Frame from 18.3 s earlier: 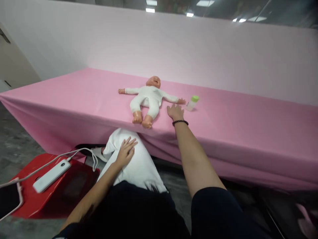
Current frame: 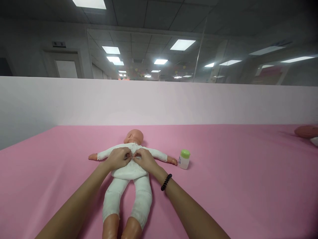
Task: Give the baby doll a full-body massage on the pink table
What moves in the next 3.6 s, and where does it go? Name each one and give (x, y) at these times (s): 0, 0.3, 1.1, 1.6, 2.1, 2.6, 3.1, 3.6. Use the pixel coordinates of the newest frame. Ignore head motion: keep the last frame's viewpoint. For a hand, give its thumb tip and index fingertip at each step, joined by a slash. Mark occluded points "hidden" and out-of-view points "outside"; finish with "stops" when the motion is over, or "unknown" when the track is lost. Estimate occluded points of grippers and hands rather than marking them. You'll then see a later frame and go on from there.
left hand: (130, 157)/(129, 158) (129, 161)/(129, 163) (128, 169)/(124, 166) (130, 176)/(125, 171) (128, 165)/(124, 166) (132, 155)/(129, 157) (129, 152)/(128, 154) (128, 150)/(127, 149)
right hand: (135, 158)/(133, 159) (135, 162)/(133, 164) (135, 168)/(132, 169) (134, 177)/(133, 173) (137, 167)/(134, 168) (136, 157)/(136, 157) (136, 153)/(135, 156) (136, 150)/(135, 149)

